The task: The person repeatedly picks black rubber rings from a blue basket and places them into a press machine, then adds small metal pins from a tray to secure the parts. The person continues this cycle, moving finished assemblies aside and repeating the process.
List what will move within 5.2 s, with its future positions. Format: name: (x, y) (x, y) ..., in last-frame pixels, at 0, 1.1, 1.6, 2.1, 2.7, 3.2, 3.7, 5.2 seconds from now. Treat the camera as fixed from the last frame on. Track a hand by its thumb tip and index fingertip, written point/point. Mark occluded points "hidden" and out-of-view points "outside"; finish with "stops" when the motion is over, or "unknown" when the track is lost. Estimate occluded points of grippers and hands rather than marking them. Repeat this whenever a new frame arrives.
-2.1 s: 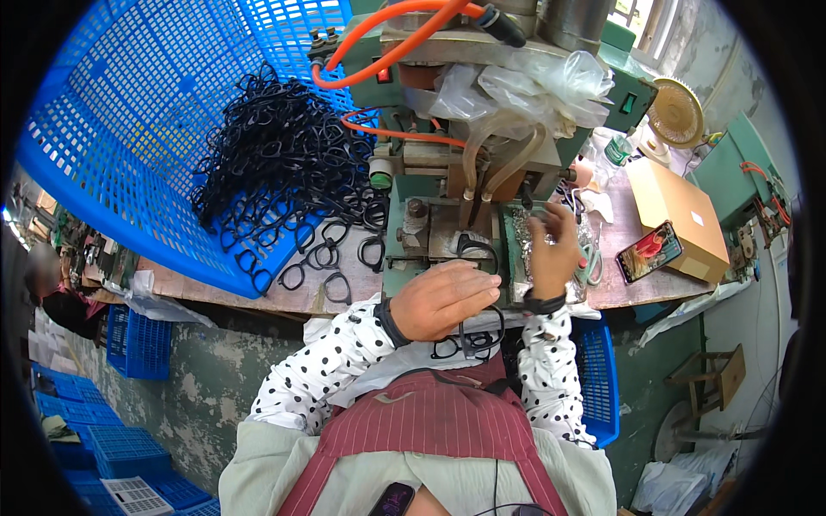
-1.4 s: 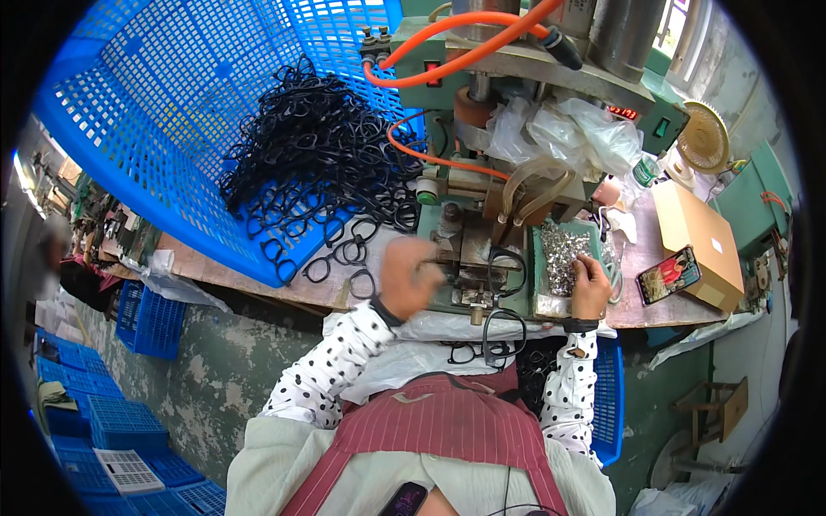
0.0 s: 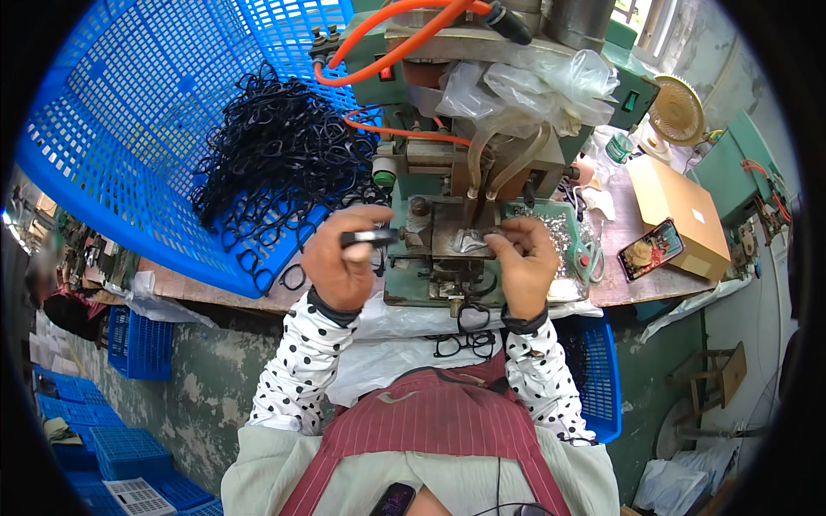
black eyeglass frame: (366, 239) (483, 296) (483, 294) (483, 294) (480, 296) (480, 339) hidden hidden
black eyeglass frame: hidden hidden hidden (317, 228) (383, 237) (452, 281) (458, 286) (479, 297)
left hand: (361, 234)/(363, 219) (483, 319)/(494, 290) (390, 253)/(386, 245) (323, 223)/(315, 228) (373, 231)/(372, 218) (443, 284)/(457, 268) (444, 286)/(461, 268) (382, 285)/(397, 272)
right hand: (491, 237)/(502, 223) (540, 245)/(550, 239) (560, 235)/(563, 231) (550, 238)/(552, 232) (487, 244)/(497, 223) (468, 226)/(494, 198) (469, 232)/(498, 197) (531, 236)/(541, 234)

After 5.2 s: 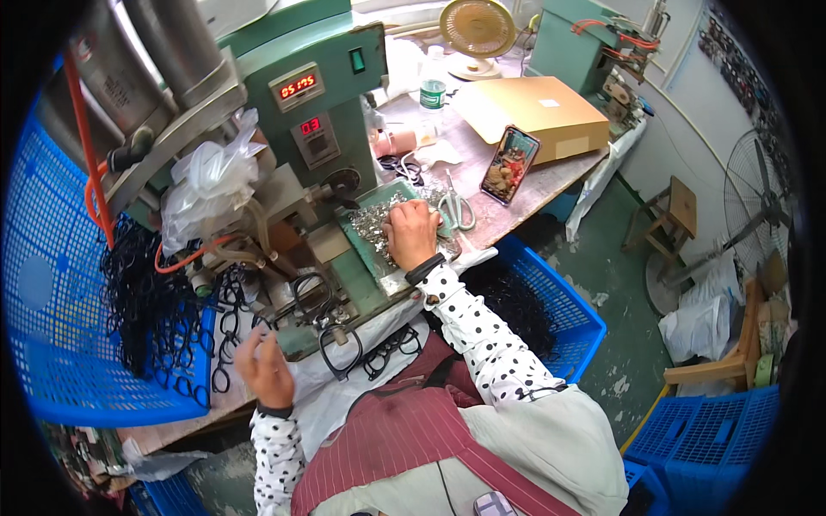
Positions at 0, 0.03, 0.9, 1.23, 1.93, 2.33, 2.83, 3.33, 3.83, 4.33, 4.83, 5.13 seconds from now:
black eyeglass frame: (328, 325) (328, 325) (328, 325) (329, 318) (362, 362) hidden hidden hidden hidden hidden hidden hidden
black eyeglass frame: hidden hidden (217, 327) (216, 311) (326, 331) (332, 322) (329, 323) (329, 323) (332, 321) (349, 364) hidden hidden
black eyeglass frame: hidden hidden hidden hidden (212, 368) (212, 368) (212, 368) (226, 349) (213, 323) (304, 325) (350, 313) (335, 324)
left hand: (278, 349)/(277, 333) (261, 353)/(260, 336) (211, 323)/(209, 319) (223, 307)/(218, 300) (343, 336)/(347, 317) (343, 329)/(348, 308) (305, 342)/(301, 331) (232, 349)/(225, 354) (215, 323)/(215, 315) (316, 338)/(315, 320) (338, 331)/(348, 306) (332, 336)/(338, 315)
right hand: (386, 226)/(393, 219) (386, 224)/(394, 218) (356, 237)/(351, 227) (321, 267)/(318, 254) (331, 240)/(340, 208) (418, 230)/(427, 213) (407, 223)/(412, 220) (401, 227)/(402, 221) (329, 272)/(321, 257) (305, 267)/(314, 227) (400, 234)/(407, 225) (391, 219)/(395, 219)

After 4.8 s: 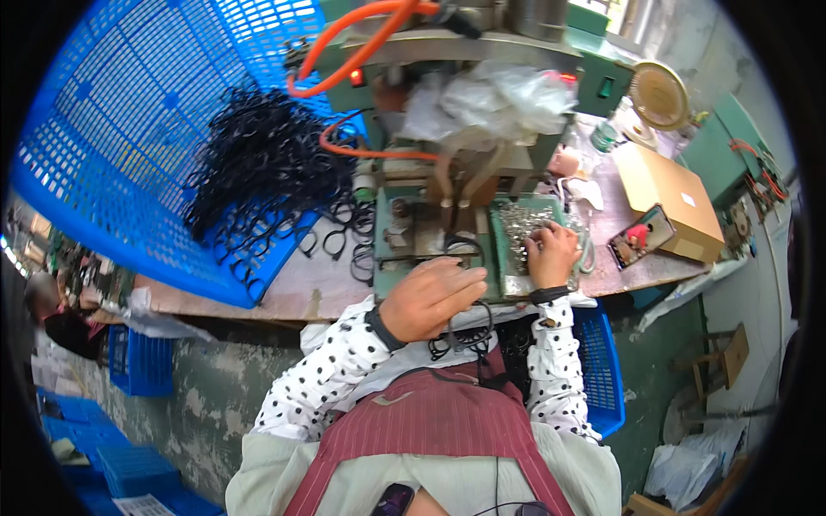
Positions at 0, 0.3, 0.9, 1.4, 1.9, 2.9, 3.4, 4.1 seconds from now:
black eyeglass frame: (469, 292) (449, 295) (426, 290) (458, 289) (463, 346) hidden hidden hidden
black eyeglass frame: hidden hidden (331, 246) (425, 282) (449, 304) (484, 296) (484, 296) (469, 286)
left hand: (450, 303)/(480, 286) (440, 305)/(464, 289) (346, 268)/(352, 258) (431, 285)/(441, 271) (451, 317)/(474, 300) (361, 177)/(349, 180) (332, 195)/(316, 211) (346, 241)/(342, 229)
right hand: (523, 242)/(533, 237) (526, 225)/(529, 227) (531, 227)/(532, 224) (471, 242)/(473, 223) (448, 228)/(475, 195) (530, 235)/(535, 232) (538, 231)/(540, 225) (476, 233)/(483, 217)

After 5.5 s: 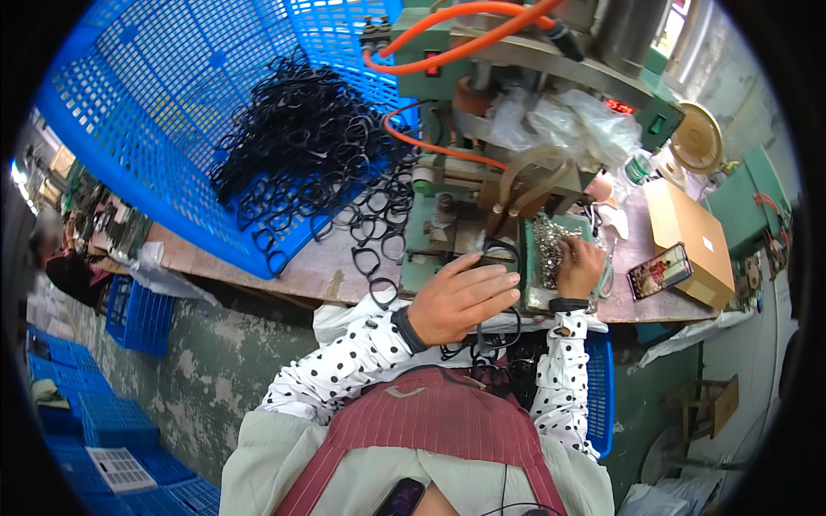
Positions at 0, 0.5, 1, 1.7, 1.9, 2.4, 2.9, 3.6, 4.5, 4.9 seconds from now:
black eyeglass frame: (374, 276) (367, 274) (455, 262) (438, 173) (425, 179) (500, 302) (495, 298) (498, 313) (498, 313) hidden
black eyeglass frame: hidden hidden hidden hidden hidden hidden hidden (341, 227) (457, 276) (443, 189)
left hand: (485, 306)/(514, 294) (357, 288)/(368, 278) (446, 278)/(473, 262) (428, 188)/(433, 174) (423, 190)/(429, 180) (485, 309)/(513, 302) (487, 307)/(515, 295) (362, 240)/(357, 233) (450, 282)/(470, 272) (430, 194)/(440, 177)
right hand: (564, 242)/(566, 241) (565, 244)/(566, 241) (549, 240)/(547, 235) (494, 232)/(518, 221) (491, 228)/(514, 222) (566, 228)/(581, 217) (563, 253)/(567, 256) (565, 258)/(568, 253) (493, 237)/(518, 215) (497, 230)/(528, 216)

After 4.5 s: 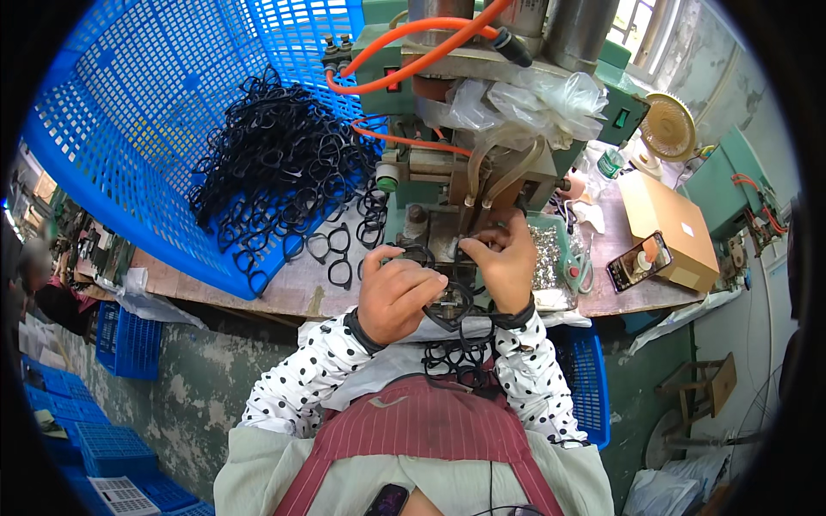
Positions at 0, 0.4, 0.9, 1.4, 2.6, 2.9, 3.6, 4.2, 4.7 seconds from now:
black eyeglass frame: (432, 284) (411, 200) (472, 300) (475, 300) (475, 300) hidden hidden hidden hidden
black eyeglass frame: (339, 255) (339, 255) (339, 255) (339, 255) (330, 232) (398, 206) (473, 301) stops
left hand: (427, 290)/(444, 278) (399, 205)/(408, 188) (463, 307)/(489, 296) (436, 298)/(440, 277) (339, 225)/(334, 225) (390, 206)/(394, 198) (466, 311)/(490, 294) (388, 269)/(380, 262) (338, 258)/(326, 259)
right hand: (467, 243)/(490, 220) (471, 235)/(500, 219) (537, 254)/(551, 242) (545, 245)/(548, 243) (498, 246)/(505, 233) (468, 243)/(491, 220) (538, 248)/(553, 238) (545, 240)/(548, 242) (538, 244)/(539, 235)

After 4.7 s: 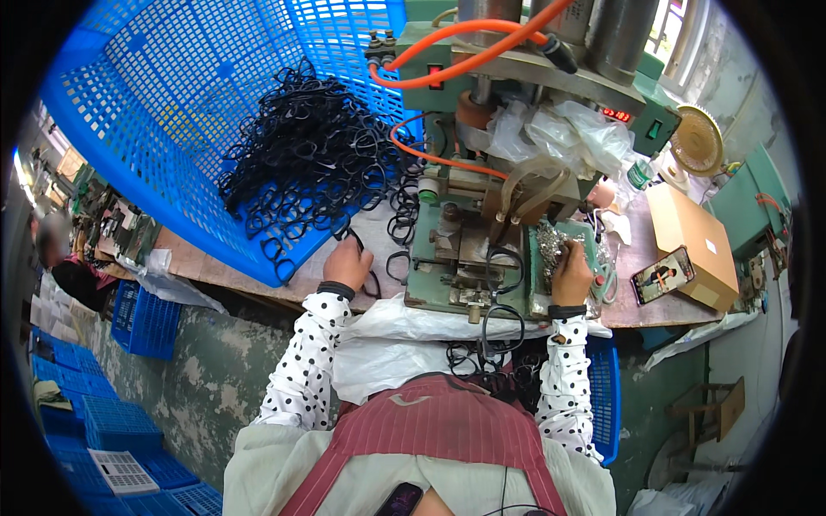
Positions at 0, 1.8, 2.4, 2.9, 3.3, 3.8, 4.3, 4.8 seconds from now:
black eyeglass frame: (360, 262) (505, 305) (507, 303) (507, 303) (507, 303) (507, 303) (507, 303) hidden
black eyeglass frame: hidden hidden hidden hidden hidden (334, 195) (427, 228) (420, 188)
bunch of black eyeglass frames: hidden hidden (352, 181) (351, 182) (375, 231) stops
left hand: (367, 252)/(355, 252) (488, 313)/(522, 302) (453, 263)/(459, 237) (363, 194)/(358, 175) (382, 251)/(390, 241) (332, 187)/(328, 192) (427, 227)/(428, 209) (437, 213)/(442, 195)
right hand: (566, 252)/(567, 242) (575, 253)/(587, 244) (574, 263)/(576, 260) (582, 264)/(585, 262) (581, 259)/(584, 256) (571, 264)/(574, 259) (515, 252)/(519, 240) (498, 236)/(521, 228)

